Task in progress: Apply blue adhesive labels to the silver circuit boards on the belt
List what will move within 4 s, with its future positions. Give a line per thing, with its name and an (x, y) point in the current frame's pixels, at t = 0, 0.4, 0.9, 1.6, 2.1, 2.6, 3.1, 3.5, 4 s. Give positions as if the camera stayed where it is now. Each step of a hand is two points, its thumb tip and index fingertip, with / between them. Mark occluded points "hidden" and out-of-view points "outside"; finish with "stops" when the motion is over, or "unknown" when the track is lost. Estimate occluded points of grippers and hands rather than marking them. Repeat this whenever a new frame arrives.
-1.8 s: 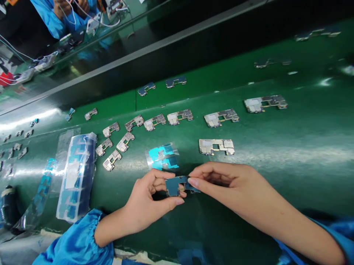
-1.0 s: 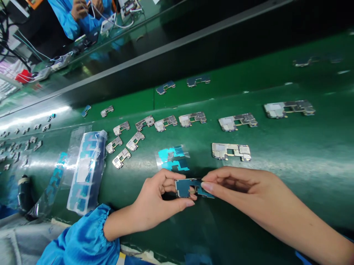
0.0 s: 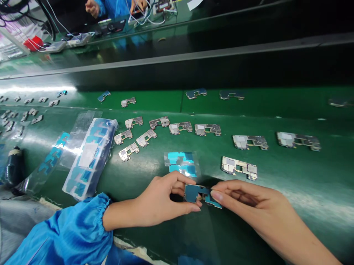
silver circuit board with blue label: (202, 196) (204, 194) (224, 194) (243, 198) (275, 204) (297, 207) (289, 205) (273, 205) (227, 222)
left hand: (204, 216)/(193, 187) (204, 215)/(193, 188) (204, 213)/(192, 188) (194, 191)/(194, 191) (196, 192)/(196, 192) (197, 191)/(194, 190) (195, 193)/(192, 191) (204, 188)/(189, 184) (195, 187)/(186, 181)
right hand: (208, 192)/(208, 196) (207, 192)/(208, 196) (210, 190)/(209, 195) (211, 193)/(210, 200) (213, 191)/(213, 201) (215, 190)/(214, 200) (209, 187)/(212, 197) (207, 187)/(205, 184) (203, 197)/(198, 187)

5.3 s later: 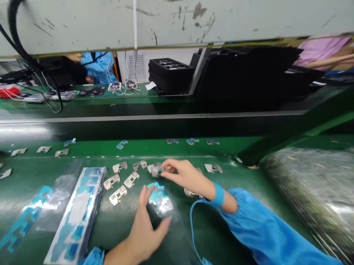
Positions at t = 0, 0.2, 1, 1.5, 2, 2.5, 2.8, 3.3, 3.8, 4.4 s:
silver circuit board: (157, 170) (157, 199) (165, 190) (166, 192) (162, 193) (168, 212) (175, 214) (177, 222) stops
blue adhesive label: (158, 197) (158, 197) (158, 197) (166, 204) (175, 212) (178, 212) (181, 211) (180, 224) stops
left hand: (162, 216)/(148, 187) (155, 198)/(149, 186) (170, 225)/(163, 184) (171, 227)/(162, 187) (172, 226)/(160, 185) (177, 222)/(169, 196) (179, 223)/(175, 204) (184, 242)/(179, 214) (185, 245)/(182, 215) (184, 248)/(181, 214)
right hand: (158, 175)/(158, 171) (164, 196)/(160, 190) (175, 212)/(171, 204) (175, 215)/(169, 206) (189, 217)/(182, 214) unknown

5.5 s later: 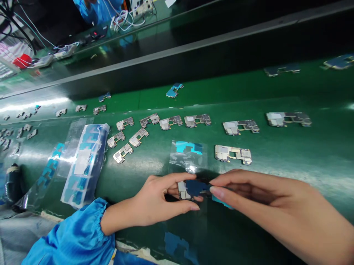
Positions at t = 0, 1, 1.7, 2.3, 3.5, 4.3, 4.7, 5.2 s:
silver circuit board: (192, 190) (195, 196) (196, 196) (196, 195) (197, 200) (198, 201) (200, 201) (200, 192)
blue adhesive label: (206, 191) (200, 197) (201, 196) (200, 196) (196, 200) (197, 201) (199, 201) (200, 192)
left hand: (201, 214)/(197, 177) (205, 222)/(204, 182) (205, 225)/(204, 183) (204, 223)/(205, 183) (208, 224)/(207, 184) (208, 223)/(208, 184) (204, 225)/(203, 183) (193, 186)/(196, 176)
right hand: (208, 190)/(208, 191) (202, 189)/(202, 192) (203, 188)/(202, 193) (201, 188)/(200, 193) (203, 192)/(199, 203) (205, 194)/(203, 205) (204, 193)/(206, 204) (206, 183)/(211, 190)

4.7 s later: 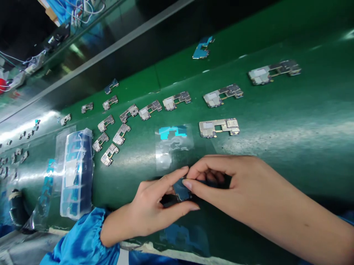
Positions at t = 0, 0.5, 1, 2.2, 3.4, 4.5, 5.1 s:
silver circuit board: (184, 189) (181, 182) (172, 188) (162, 151) (192, 35) stops
silver circuit board: (111, 102) (111, 102) (111, 102) (111, 102) (122, 163) (173, 206) (159, 179)
blue adhesive label: (183, 189) (181, 182) (175, 190) (162, 151) (192, 35) stops
blue adhesive label: (181, 237) (181, 237) (181, 237) (181, 237) (181, 237) hidden (178, 174)
left hand: (196, 211)/(189, 168) (175, 174)/(180, 163) (183, 177)/(172, 180) (146, 169)/(160, 168) (143, 160)/(139, 144) (190, 207)/(186, 185) (181, 188)/(176, 162)
right hand: (190, 178)/(193, 190) (189, 169)/(196, 174) (181, 174)/(187, 180) (190, 149)/(184, 127) (150, 155)/(150, 152) unknown

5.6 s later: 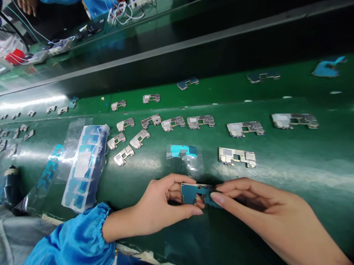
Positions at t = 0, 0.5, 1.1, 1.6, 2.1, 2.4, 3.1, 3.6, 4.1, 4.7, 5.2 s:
silver circuit board: (198, 194) (199, 194) (198, 195) (199, 194) (200, 194) (201, 193) (200, 193) (200, 193) (202, 195) (195, 194) (186, 194)
blue adhesive label: (199, 195) (199, 194) (196, 193) (197, 192) (199, 191) (203, 190) (204, 190) (207, 190) (215, 193) (206, 205) (192, 211)
left hand: (205, 216)/(195, 186) (206, 217)/(196, 186) (205, 216)/(198, 185) (206, 217)/(197, 186) (207, 216)/(198, 186) (206, 215)/(198, 186) (206, 217)/(197, 187) (190, 191)/(197, 186) (190, 191)/(200, 186) (195, 193)/(190, 186) (192, 193)/(179, 189)
right hand: (209, 195)/(217, 196) (213, 195)/(216, 196) (211, 194)/(215, 196) (212, 195)/(214, 196) (211, 193)/(213, 196) (209, 190)/(211, 196) (211, 191)/(212, 197) (209, 188)/(212, 198) (213, 190)/(217, 199) (195, 196)/(196, 194) (186, 215)/(180, 184)

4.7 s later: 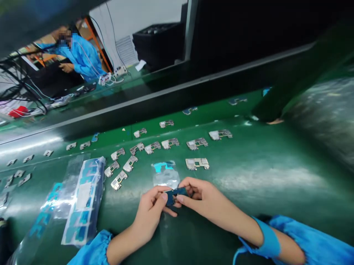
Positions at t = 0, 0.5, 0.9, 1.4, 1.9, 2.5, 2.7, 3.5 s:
silver circuit board: (175, 196) (170, 198) (194, 127) (172, 109) stops
silver circuit board: (166, 124) (166, 124) (166, 124) (178, 125) (197, 153) (186, 205) (181, 214) (149, 174)
silver circuit board: (141, 132) (141, 132) (141, 132) (141, 132) (152, 131) (141, 170) (137, 173) (137, 173)
blue adhesive label: (175, 196) (171, 199) (194, 126) hidden hidden hidden hidden hidden
left hand: (171, 191)/(173, 192) (169, 192)/(166, 197) (169, 201)/(171, 193) (163, 190)/(165, 181) (154, 133)/(150, 127) (139, 177)/(142, 175) (157, 197)/(155, 180) (157, 206)/(142, 175)
right hand: (175, 197)/(178, 197) (170, 212)/(167, 193) (191, 131)/(194, 123) (177, 120)/(177, 114) (195, 155)/(197, 153) (191, 216)/(181, 204) (189, 226)/(177, 210) (169, 210)/(169, 203)

